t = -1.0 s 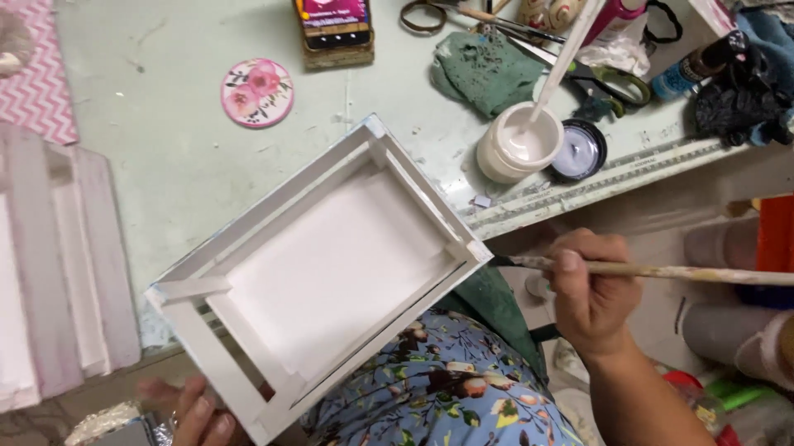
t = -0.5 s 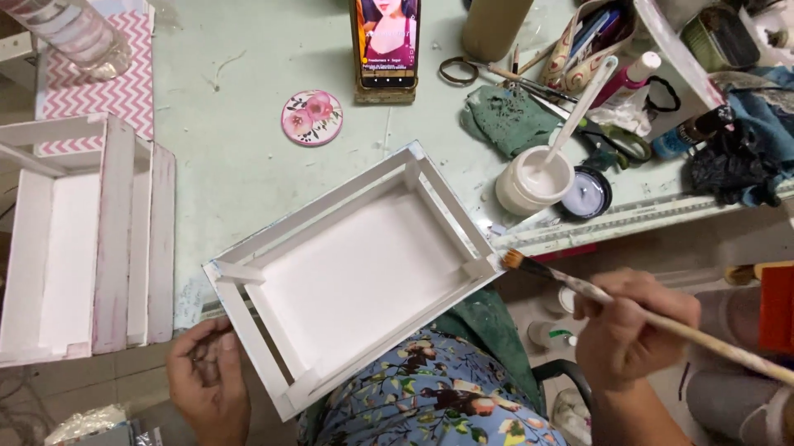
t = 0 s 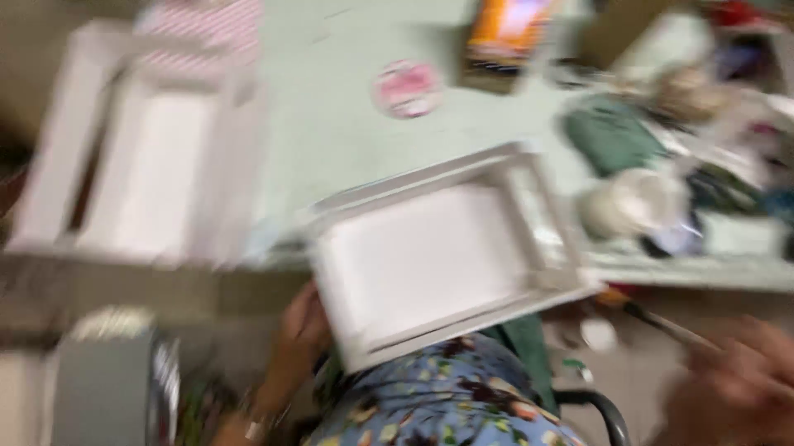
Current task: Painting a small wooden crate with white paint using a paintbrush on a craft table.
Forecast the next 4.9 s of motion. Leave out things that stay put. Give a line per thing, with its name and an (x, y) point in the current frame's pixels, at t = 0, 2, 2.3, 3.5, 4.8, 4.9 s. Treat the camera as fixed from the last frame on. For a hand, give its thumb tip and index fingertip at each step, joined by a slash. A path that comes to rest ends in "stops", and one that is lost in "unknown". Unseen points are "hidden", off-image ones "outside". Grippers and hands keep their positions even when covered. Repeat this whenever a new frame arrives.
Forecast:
white slatted crate with blue smudges: (447, 254) hidden hidden (376, 206) (390, 204) (393, 200)
long wooden paintbrush: (701, 344) outside (759, 245) (649, 389) (489, 410) (460, 415)
right hand: (770, 371)/(749, 345) (709, 202)/(701, 211) (689, 194)/(688, 206) (620, 362)/(627, 351) (484, 417)/(484, 405) (459, 430)/(460, 416)

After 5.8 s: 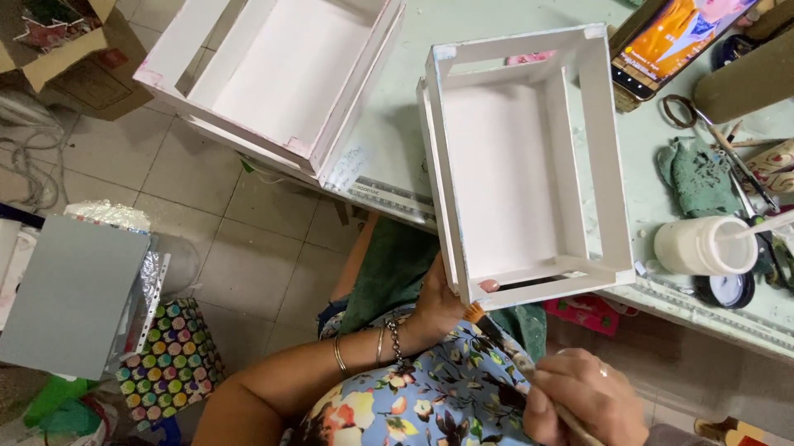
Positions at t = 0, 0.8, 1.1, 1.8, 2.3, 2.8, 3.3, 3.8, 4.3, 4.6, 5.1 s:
white slatted crate with blue smudges: (524, 171) (523, 174) (525, 173) (522, 199) (522, 197) (523, 198) (524, 197) (517, 195) (490, 188) (474, 186) (456, 173)
long wooden paintbrush: (533, 375) (603, 293) (603, 318) (610, 50) outside outside outside outside outside outside outside
left hand: (493, 287)/(474, 249) (491, 287)/(477, 241) (483, 285)/(470, 250) (486, 291)/(475, 239) (487, 292)/(476, 241) (490, 291)/(478, 245) (493, 290)/(478, 240) (492, 290)/(475, 241) (485, 297)/(472, 255) (461, 312)/(459, 276) (453, 303)/(441, 303)
right hand: (543, 382)/(533, 381) (534, 273)/(538, 267) (533, 304)/(535, 302) (484, 60)/(492, 61) (517, 29)/(524, 24) (603, 11)/(600, 6) outside outside (748, 162)/(748, 170) (760, 293)/(751, 300) (773, 356)/(771, 360)

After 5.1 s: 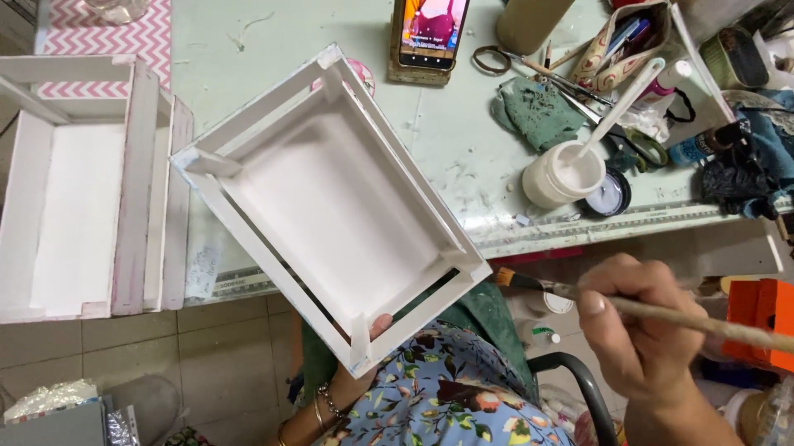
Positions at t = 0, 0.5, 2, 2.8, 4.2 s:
white slatted crate with blue smudges: (330, 208) (327, 210) (373, 194) (398, 197) (359, 208)
long wooden paintbrush: (645, 310) (626, 359) (651, 197) (531, 239) (526, 268)
left hand: (386, 329)/(377, 334) (384, 338)/(380, 320) (411, 329)/(357, 292) (416, 338)/(363, 292) (401, 321)/(371, 287)
right hand: (585, 293)/(591, 294) (559, 323)/(559, 312) (559, 246)/(561, 244) (472, 253)/(474, 240) (453, 274)/(458, 275)

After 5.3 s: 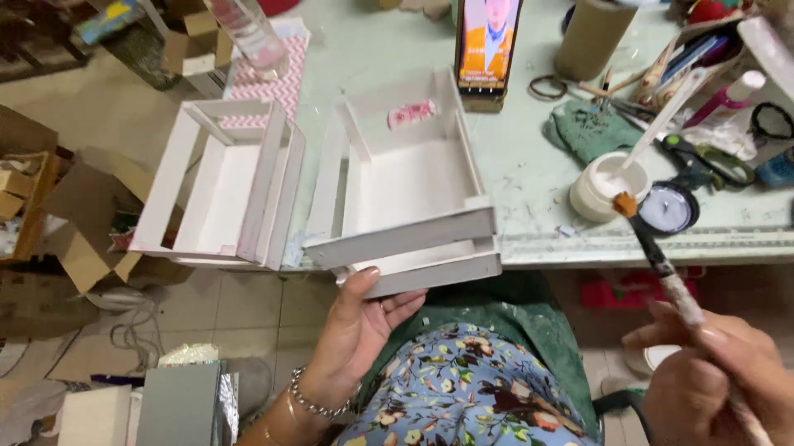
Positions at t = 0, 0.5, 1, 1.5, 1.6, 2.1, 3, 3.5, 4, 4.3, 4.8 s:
white slatted crate with blue smudges: (403, 192) (419, 193) (402, 141) (369, 143) (367, 149) (371, 143) (387, 223) (396, 231) (396, 233) (392, 229) (383, 226)
long wooden paintbrush: (689, 316) (647, 309) (640, 257) (505, 226) (483, 217) (453, 218) (750, 222) (700, 125) (699, 134) (687, 134) (671, 141)
white plastic stirring spoon: (655, 126) (655, 126) (655, 126) (655, 126) (655, 126) (655, 126) (655, 126) (665, 124) (661, 145) (654, 148) (649, 138)
left hand: (375, 274)/(395, 264) (351, 236)/(405, 219) (327, 211)/(391, 211) (337, 218)/(299, 222) (335, 219)/(273, 193) (372, 212)/(308, 177) (304, 262)/(324, 254) (321, 294)/(327, 271) (303, 266)/(329, 249) (294, 277)/(312, 249) (304, 266)/(318, 238)
right hand: (700, 368)/(707, 326) (633, 302)/(644, 283) (635, 255)/(637, 240) (467, 213)/(495, 188) (435, 213)/(469, 197) (410, 213)/(425, 218) (741, 163)/(751, 155) (661, 101)/(671, 91) (656, 116)/(680, 125) (647, 122)/(668, 131) (650, 114)/(674, 122)

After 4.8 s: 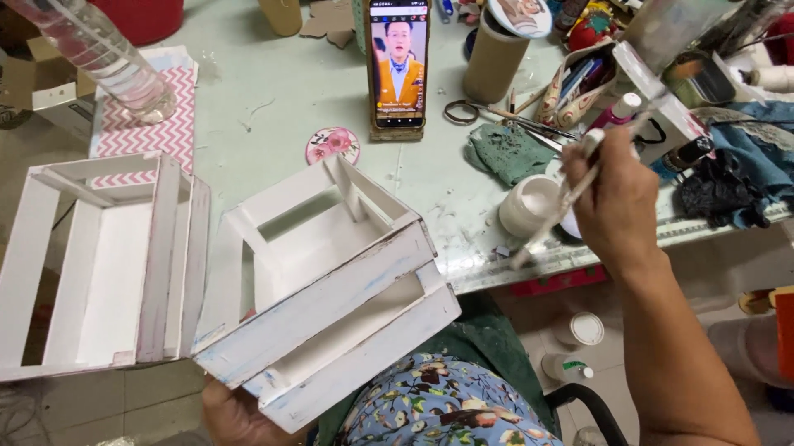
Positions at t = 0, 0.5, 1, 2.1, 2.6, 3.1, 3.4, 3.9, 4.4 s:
white slatted crate with blue smudges: (325, 287) (332, 288) (325, 289) hidden hidden (325, 294) (341, 287) (360, 294) (365, 297)
long wooden paintbrush: (593, 173) (607, 163) (588, 176) (701, 209) (633, 175) (695, 204) (645, 231) (627, 265) (636, 317)
white plastic stirring spoon: (571, 167) (576, 169) (564, 168) (560, 134) stops
left hand: (236, 360)/(249, 315) (254, 368)/(244, 343) (252, 366)/(233, 354) unknown
right hand: (571, 149)/(593, 156) (573, 147)/(594, 159) (571, 146)/(589, 157) (586, 203)/(586, 198) (565, 183)/(565, 186) (637, 189)/(626, 206) (624, 207)/(616, 215) (593, 260)/(602, 254) (538, 276)/(551, 270)

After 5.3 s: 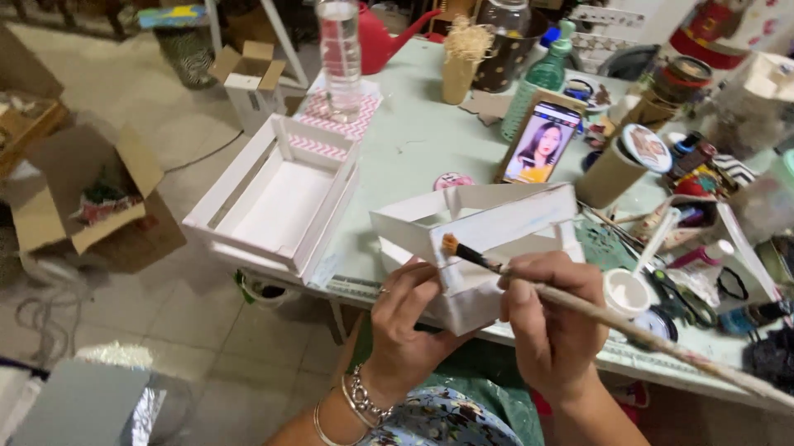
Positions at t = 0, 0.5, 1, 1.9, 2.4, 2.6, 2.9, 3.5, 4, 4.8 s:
white slatted crate with blue smudges: (481, 250) (447, 247) (449, 248) (476, 250) (473, 250) (480, 249) (481, 250) (490, 251) (498, 252) (492, 246)
long wooden paintbrush: (614, 322) (566, 295) (569, 308) (716, 267) (692, 264) (736, 242) (720, 291) outside (723, 302) (556, 354)
left hand: (481, 317)/(447, 281) (463, 311)/(429, 284) (468, 313)/(432, 281) (479, 315)/(438, 285) (479, 315)/(445, 286) (483, 318)/(445, 285) (480, 317)/(446, 286) (478, 318)/(443, 285) (482, 318)/(445, 287) (481, 317)/(450, 277)
right hand: (528, 282)/(534, 273) (510, 262)/(523, 258) (499, 279)/(515, 274) (635, 234)/(637, 240) (577, 228)/(583, 225) (643, 206)/(644, 215) (601, 240)/(608, 237) (666, 226)/(666, 234) (642, 252)/(647, 256) (509, 320)/(514, 302)

